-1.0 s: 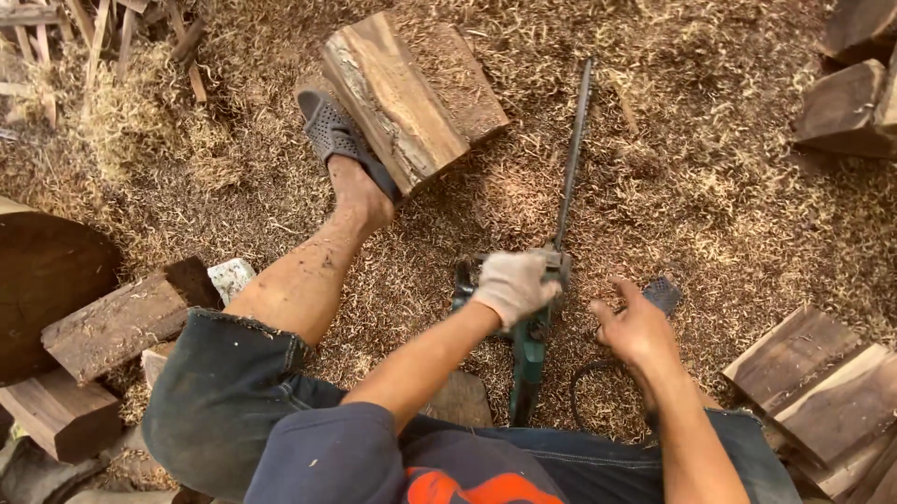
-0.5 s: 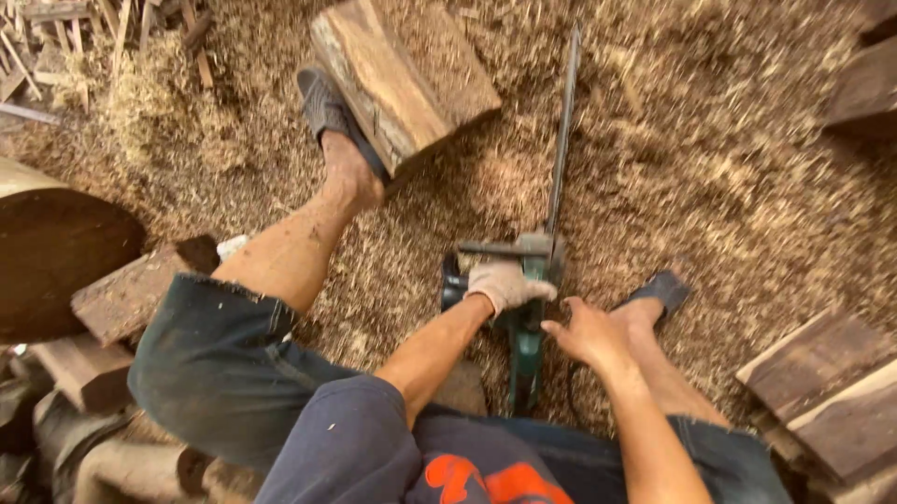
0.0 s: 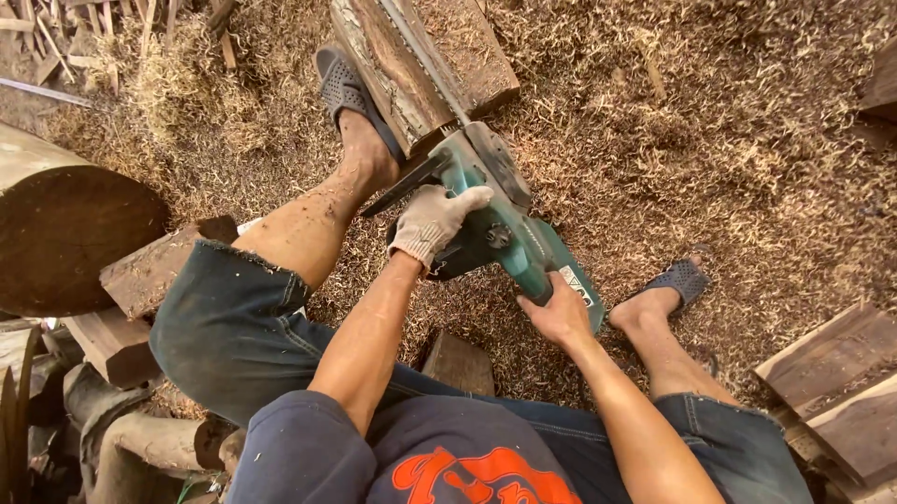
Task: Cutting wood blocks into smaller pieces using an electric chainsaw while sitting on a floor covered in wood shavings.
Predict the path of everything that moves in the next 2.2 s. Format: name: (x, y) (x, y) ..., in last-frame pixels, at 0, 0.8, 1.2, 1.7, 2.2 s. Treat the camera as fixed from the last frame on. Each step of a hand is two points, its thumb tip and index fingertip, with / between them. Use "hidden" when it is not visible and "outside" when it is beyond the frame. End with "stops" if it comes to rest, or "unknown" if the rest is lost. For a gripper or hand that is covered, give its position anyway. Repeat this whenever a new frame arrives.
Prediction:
left hand: (489, 195)/(464, 217) (489, 191)/(453, 212) (484, 188)/(460, 217) (480, 178)/(450, 210) (469, 173)/(452, 205)

